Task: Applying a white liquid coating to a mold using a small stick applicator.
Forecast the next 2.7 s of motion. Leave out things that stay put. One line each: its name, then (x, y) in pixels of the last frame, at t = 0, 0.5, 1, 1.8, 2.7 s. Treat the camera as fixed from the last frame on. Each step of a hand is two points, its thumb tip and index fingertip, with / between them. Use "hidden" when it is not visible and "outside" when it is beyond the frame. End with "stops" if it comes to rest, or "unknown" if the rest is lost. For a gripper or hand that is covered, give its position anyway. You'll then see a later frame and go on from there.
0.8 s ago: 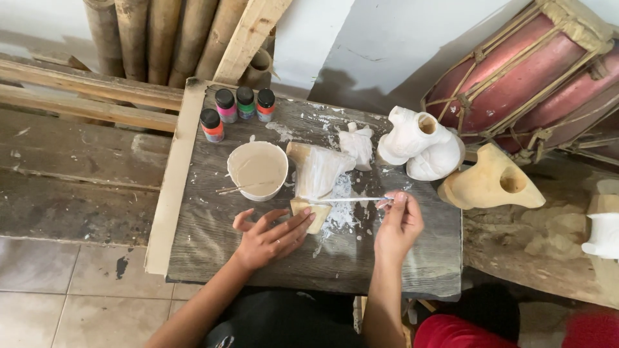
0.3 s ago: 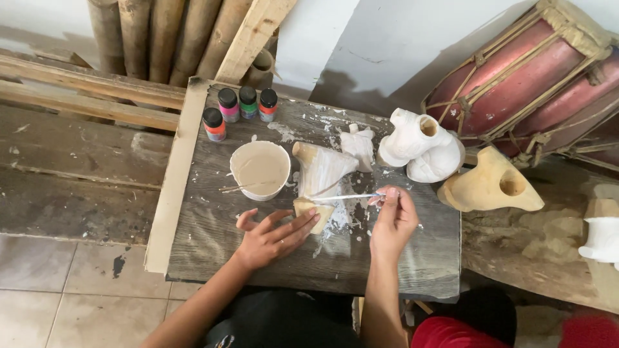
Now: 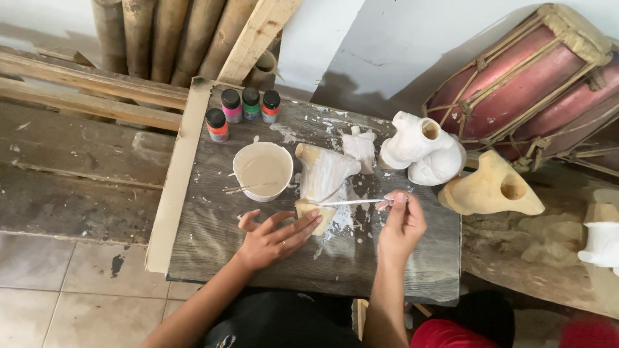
thin white stick applicator: (355, 202) (356, 199) (347, 193) (334, 189) (345, 176)
right hand: (404, 195)/(389, 197) (405, 190)/(389, 194) (391, 179)/(375, 183) (368, 177)/(356, 183) (384, 176)/(372, 174)

